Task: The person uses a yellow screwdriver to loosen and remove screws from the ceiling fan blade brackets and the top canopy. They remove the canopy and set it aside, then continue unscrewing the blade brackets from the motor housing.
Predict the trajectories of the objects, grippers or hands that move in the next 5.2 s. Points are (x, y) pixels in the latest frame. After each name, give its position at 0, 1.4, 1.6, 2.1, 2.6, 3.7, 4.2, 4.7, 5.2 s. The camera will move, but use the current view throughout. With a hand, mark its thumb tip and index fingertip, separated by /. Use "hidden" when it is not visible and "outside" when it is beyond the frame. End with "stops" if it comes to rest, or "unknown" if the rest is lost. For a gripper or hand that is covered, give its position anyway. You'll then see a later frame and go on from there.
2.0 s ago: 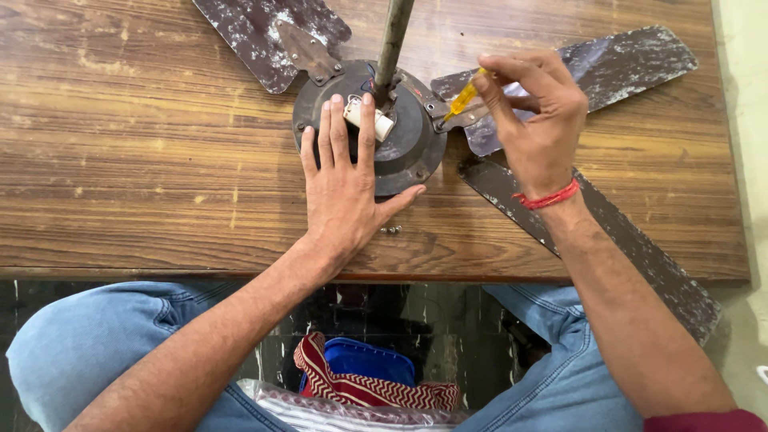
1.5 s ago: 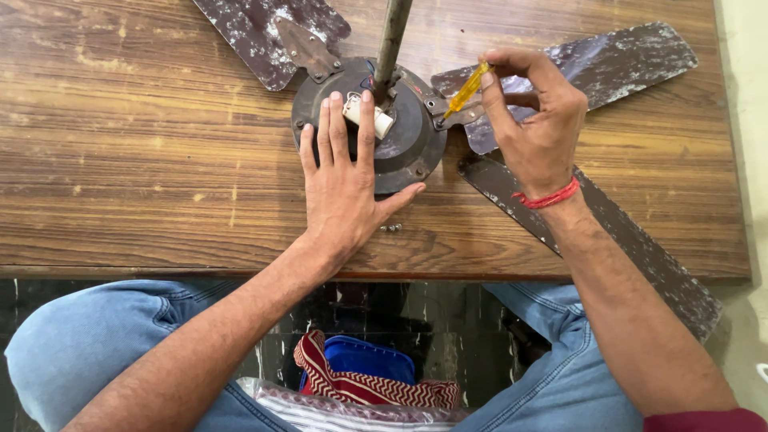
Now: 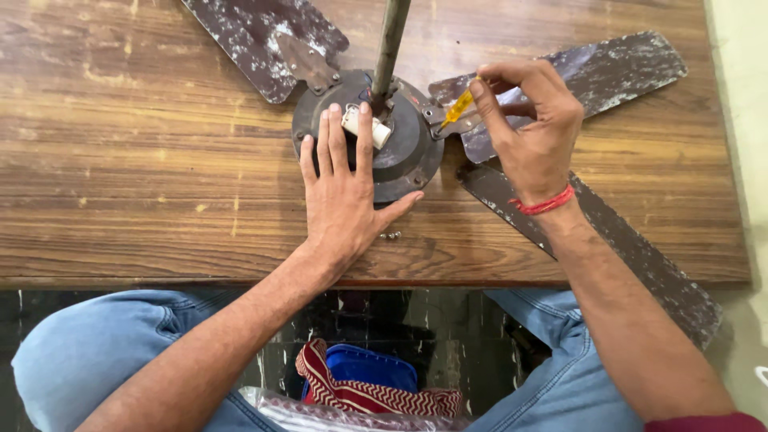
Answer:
yellow screwdriver: (460, 106) (473, 97) (473, 104) (474, 103) (468, 101) stops
left hand: (420, 196)/(359, 108) (406, 226)/(372, 152) (401, 221)/(372, 165) (379, 213)/(342, 173) (398, 230)/(335, 174) stops
right hand: (476, 83)/(480, 71) (491, 82)/(490, 63) (492, 89)/(490, 68) (495, 87)/(496, 67) (488, 85)/(488, 68) stops

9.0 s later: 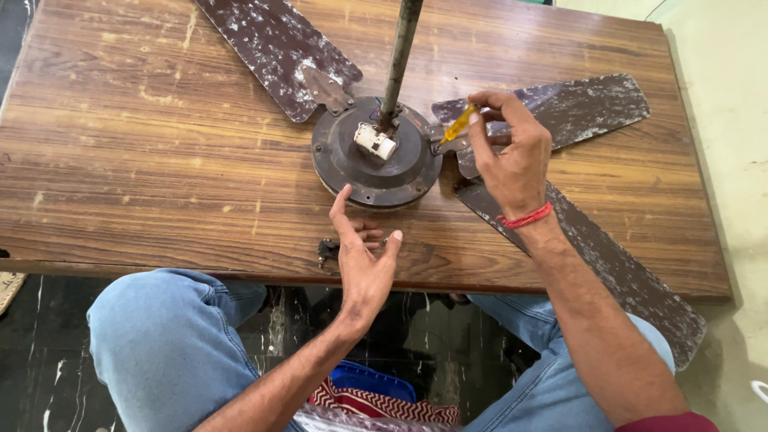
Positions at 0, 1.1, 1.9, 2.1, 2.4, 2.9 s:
left hand: (396, 236)/(342, 187) (402, 227)/(372, 184) (435, 218)/(441, 159) (432, 218)/(440, 158) (424, 221)/(440, 159) (423, 223)/(440, 160)

